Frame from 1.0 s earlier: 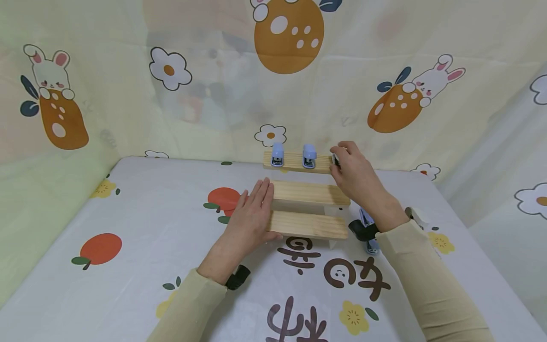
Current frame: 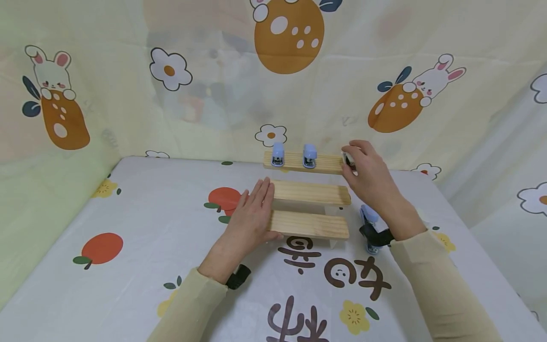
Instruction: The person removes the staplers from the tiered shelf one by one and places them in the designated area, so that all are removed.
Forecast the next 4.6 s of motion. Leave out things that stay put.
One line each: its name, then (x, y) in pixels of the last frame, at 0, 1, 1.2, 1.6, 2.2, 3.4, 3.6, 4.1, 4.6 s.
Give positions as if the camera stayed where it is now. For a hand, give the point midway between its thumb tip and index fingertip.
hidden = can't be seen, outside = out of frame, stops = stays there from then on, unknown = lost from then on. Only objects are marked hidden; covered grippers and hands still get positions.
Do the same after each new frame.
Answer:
white mini stapler: (350, 161) (370, 183) (374, 190) (384, 206) (390, 218) (405, 228) (406, 231) (403, 237) (401, 237)
right hand: (350, 159) (367, 180) (371, 188) (380, 201) (384, 213) (399, 228) (399, 232) (398, 238) (397, 238)

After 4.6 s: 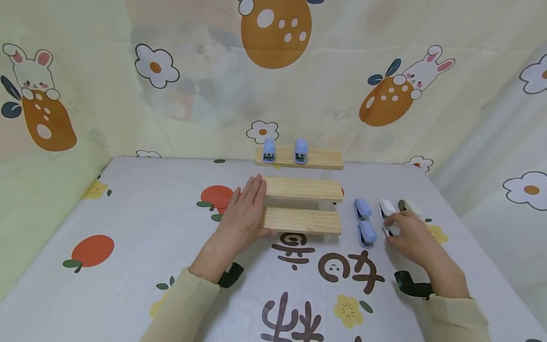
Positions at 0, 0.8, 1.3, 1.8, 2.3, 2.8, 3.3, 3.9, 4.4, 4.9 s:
right hand: (389, 232) (395, 230) (396, 222) (385, 204) (364, 189) (345, 173) (326, 159) (302, 155) stops

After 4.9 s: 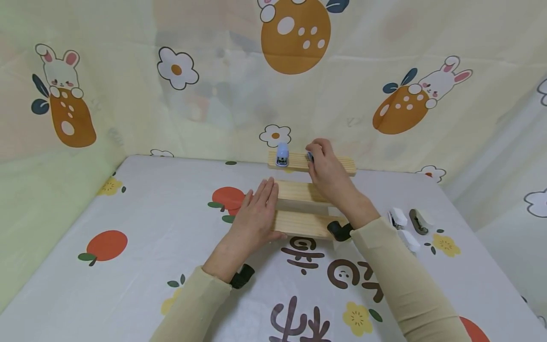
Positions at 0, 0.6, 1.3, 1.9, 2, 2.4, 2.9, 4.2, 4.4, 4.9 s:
blue mini stapler: (310, 157) (312, 158) (327, 160) (343, 168) (345, 169) (358, 181) (371, 193) (415, 218) (420, 222) (434, 229)
right hand: (317, 156) (317, 155) (328, 156) (344, 164) (346, 165) (358, 175) (370, 189) (408, 213) (414, 218) (430, 224)

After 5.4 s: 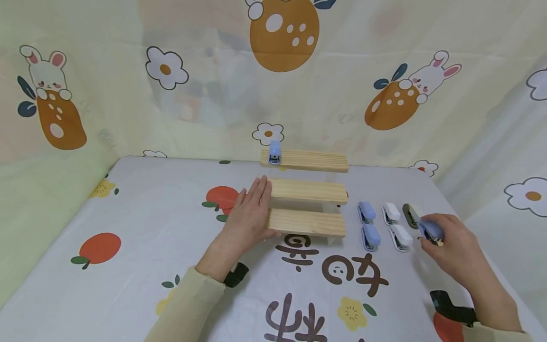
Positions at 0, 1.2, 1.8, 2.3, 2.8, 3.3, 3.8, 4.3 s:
blue mini stapler: (431, 232) (426, 241) (427, 240) (426, 239) (422, 242) stops
right hand: (425, 229) (422, 239) (426, 234) (425, 234) (420, 216) (393, 192) (367, 176) (345, 165)

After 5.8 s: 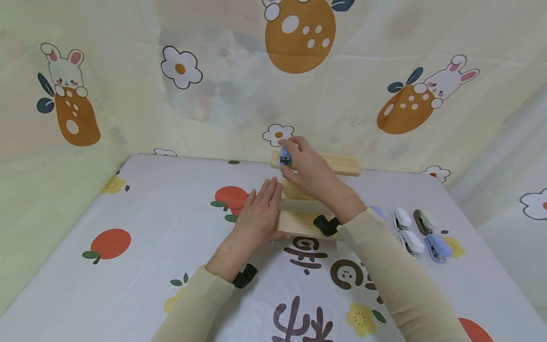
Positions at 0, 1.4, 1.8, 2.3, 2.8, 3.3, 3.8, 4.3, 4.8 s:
blue mini stapler: (285, 156) (289, 158) (299, 160) (314, 164) (329, 172) (347, 185) (366, 199) (382, 215) (392, 228)
right hand: (288, 155) (292, 156) (302, 159) (314, 162) (330, 170) (346, 183) (365, 196) (380, 212) (386, 224)

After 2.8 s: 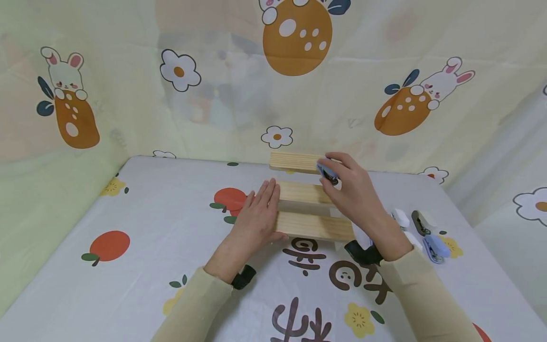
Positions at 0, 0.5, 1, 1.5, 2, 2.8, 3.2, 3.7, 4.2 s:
blue mini stapler: (327, 173) (344, 186) (363, 199) (380, 216) (390, 229) (388, 246) (390, 256) (386, 267) (384, 270)
right hand: (327, 171) (344, 184) (362, 196) (377, 212) (383, 224) (382, 241) (384, 253) (382, 263) (380, 265)

